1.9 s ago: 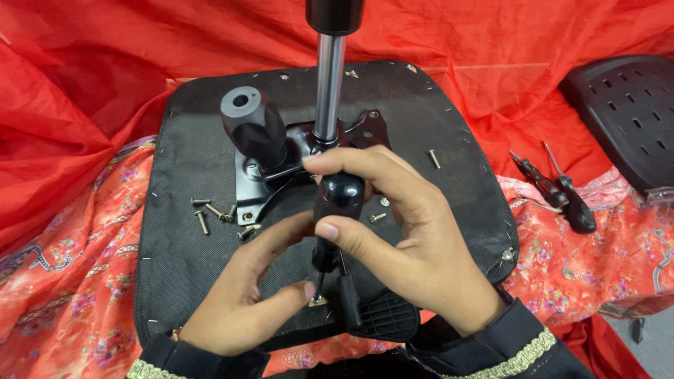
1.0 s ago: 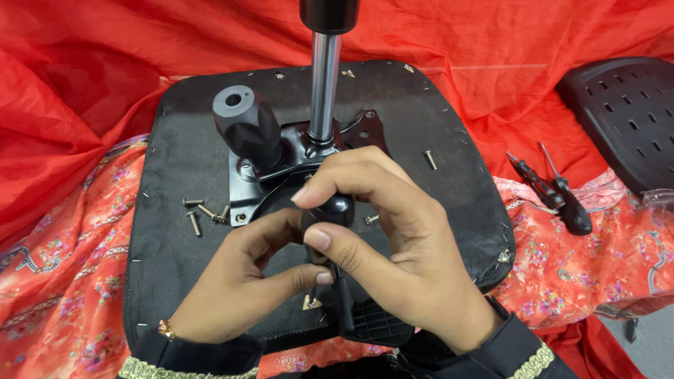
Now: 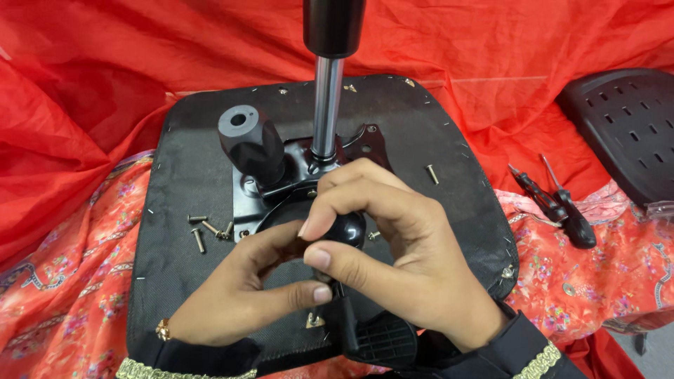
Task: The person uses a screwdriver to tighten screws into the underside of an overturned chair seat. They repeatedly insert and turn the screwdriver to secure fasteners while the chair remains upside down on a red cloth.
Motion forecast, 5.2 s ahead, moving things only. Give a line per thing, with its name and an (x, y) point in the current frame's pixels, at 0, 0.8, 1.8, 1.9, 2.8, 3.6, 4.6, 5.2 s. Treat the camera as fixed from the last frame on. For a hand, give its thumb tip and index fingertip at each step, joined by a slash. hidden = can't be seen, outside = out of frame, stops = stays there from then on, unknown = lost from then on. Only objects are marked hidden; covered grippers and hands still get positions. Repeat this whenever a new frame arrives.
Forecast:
large black-handled screwdriver: (335, 253) (336, 247) (335, 252) (334, 253) (333, 241) (316, 244) (323, 246) (318, 247)
left hand: (324, 296)/(333, 239) (330, 296)/(348, 255) (348, 306)/(347, 229) (350, 305)/(344, 223) (334, 282)/(339, 225) (304, 323)/(310, 294) (312, 324)/(313, 293) (312, 320)/(319, 303)
right hand: (311, 257)/(307, 226) (352, 264)/(329, 220) (322, 274)/(315, 224) (315, 270)/(309, 224) (315, 243)/(306, 203) (321, 244)/(306, 184) (297, 264)/(299, 177) (310, 261)/(319, 179)

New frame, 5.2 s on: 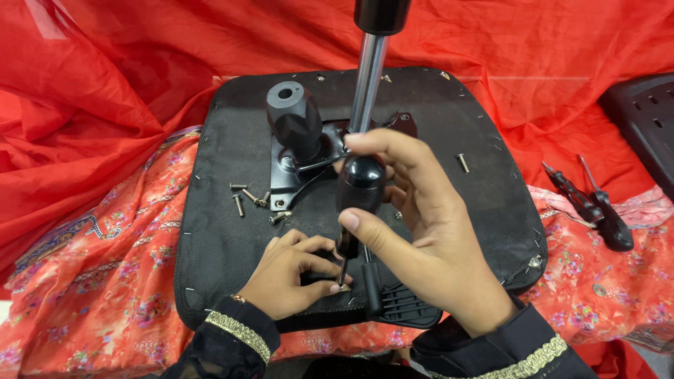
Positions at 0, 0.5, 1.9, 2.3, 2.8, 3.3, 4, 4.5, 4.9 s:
large black-handled screwdriver: (356, 211) (356, 210) (363, 207) (371, 210) (376, 214) (367, 207) (362, 217) (360, 215) (365, 217)
small silver screw: (341, 286) (340, 287) (339, 276) stops
left hand: (338, 294)/(346, 279) (337, 294)/(340, 270) (377, 244)/(383, 182) (384, 257)/(383, 196) (378, 256)/(385, 198) (365, 242)/(375, 189) (360, 263)/(380, 196) (355, 259)/(372, 181) (366, 267)/(380, 178)
right hand: (348, 222)/(361, 148) (352, 215)/(356, 145) (363, 190)/(359, 150) (365, 185)/(353, 152) (363, 208)/(359, 162) (364, 212)/(359, 154) (349, 214)/(352, 149) (359, 223)/(364, 149) (350, 229)/(348, 173)

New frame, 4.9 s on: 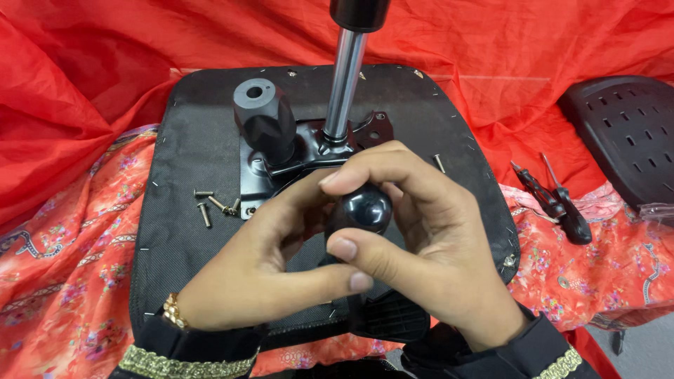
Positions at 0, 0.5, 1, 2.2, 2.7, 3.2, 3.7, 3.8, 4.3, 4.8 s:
large black-handled screwdriver: (353, 230) (355, 227) (350, 224) (346, 220) (349, 222) (356, 218) (353, 218) (345, 213) (351, 209) (352, 215)
left hand: (355, 283)/(365, 185) (364, 297)/(356, 190) (315, 301)/(326, 278) (323, 305)/(326, 285) (323, 306)/(326, 278) (325, 306)/(326, 276) (328, 308)/(317, 285) (322, 303)/(329, 280) (331, 308)/(318, 284) (317, 268)/(338, 209)
right hand: (337, 244)/(335, 182) (333, 241)/(334, 172) (333, 236)/(337, 172) (366, 213)/(345, 153) (332, 230)/(345, 156) (332, 212)/(349, 152) (328, 210)/(349, 146) (344, 221)/(373, 125) (371, 203)/(366, 140) (356, 214)/(354, 149)

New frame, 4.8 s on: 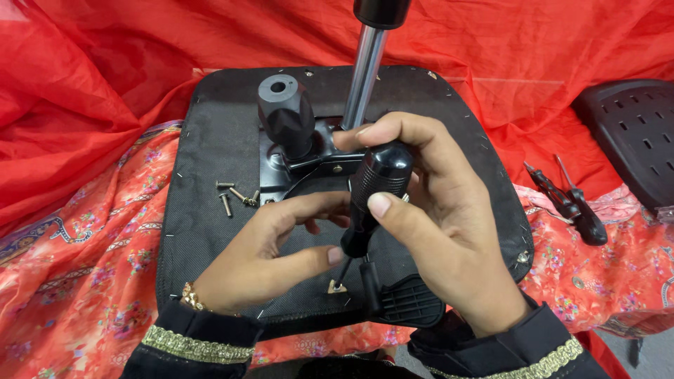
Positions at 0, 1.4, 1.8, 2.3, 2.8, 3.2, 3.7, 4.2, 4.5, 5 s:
large black-handled screwdriver: (369, 207) (366, 213) (376, 212) (370, 204) (358, 199) (369, 210) (370, 210) (373, 212) (371, 207) (367, 212)
left hand: (334, 259)/(354, 203) (323, 302)/(334, 273) (339, 302)/(331, 283) (339, 293)/(335, 282) (350, 266)/(354, 203) (384, 254)/(374, 197) (372, 257)/(372, 197) (383, 259)/(382, 203) (367, 247)/(383, 202) (360, 249)/(373, 198)
right hand: (375, 203)/(374, 141) (368, 214)/(389, 136) (356, 202)/(375, 139) (365, 197)/(386, 119) (359, 187)/(377, 123) (343, 203)/(357, 140) (351, 211)/(360, 149) (354, 211)/(362, 148) (387, 207)/(391, 141) (380, 216)/(407, 132)

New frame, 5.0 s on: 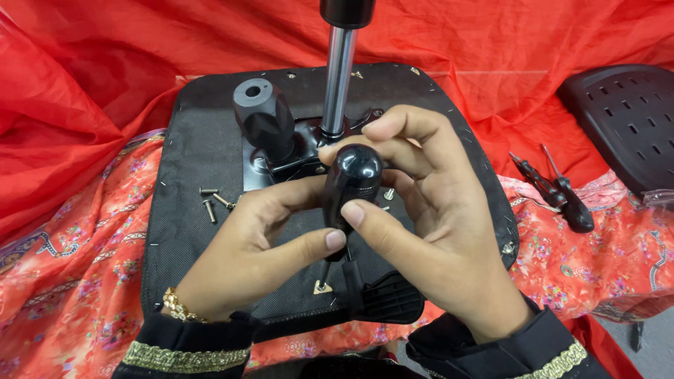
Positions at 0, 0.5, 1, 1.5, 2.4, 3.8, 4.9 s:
large black-handled screwdriver: (344, 206) (327, 207) (329, 205) (337, 199) (337, 201) (339, 193) (335, 189)
small silver screw: (322, 284) (314, 289) (308, 287) (315, 286) (324, 285) stops
left hand: (340, 244)/(353, 193) (318, 228)/(340, 176) (320, 230)/(338, 161) (325, 287)/(333, 221) (330, 294)/(330, 280) (334, 287)/(333, 275) (331, 288)/(317, 278)
right hand: (354, 209)/(377, 124) (328, 206)/(334, 112) (352, 202)/(351, 121) (352, 200)/(353, 124) (318, 215)/(347, 106) (307, 202)/(336, 111) (312, 198)/(353, 91)

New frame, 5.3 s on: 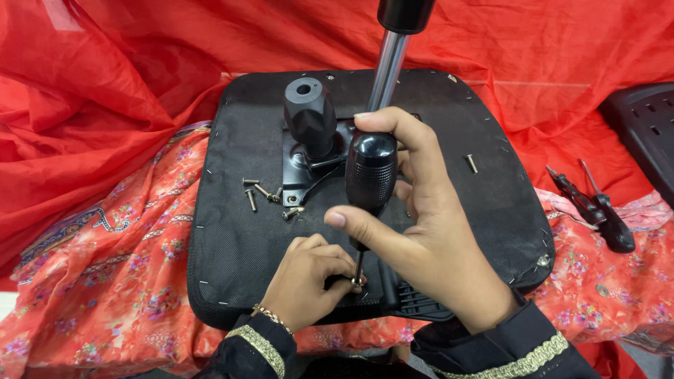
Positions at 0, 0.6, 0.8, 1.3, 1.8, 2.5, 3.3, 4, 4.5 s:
large black-handled screwdriver: (369, 196) (376, 193) (375, 195) (367, 196) (365, 200) (384, 185) (444, 171) (449, 177) (510, 172)
small silver screw: (356, 282) (359, 280) (361, 283) (354, 282) (353, 286) (340, 270) (287, 209) (267, 217) (249, 223)
left hand: (352, 284)/(356, 281) (354, 294)/(362, 285) (357, 287)/(363, 282) (351, 291)/(357, 276) (345, 285)/(342, 284) (355, 281)/(339, 268) (286, 212)/(290, 199) (289, 219)/(293, 205) (382, 249)/(383, 240)
right hand: (331, 216)/(360, 117) (346, 204)/(373, 114) (364, 212)/(371, 121) (348, 218)/(368, 122) (334, 215)/(356, 122) (368, 188)/(405, 96) (470, 148)/(520, 99) (476, 156)/(504, 119) (545, 139)/(552, 115)

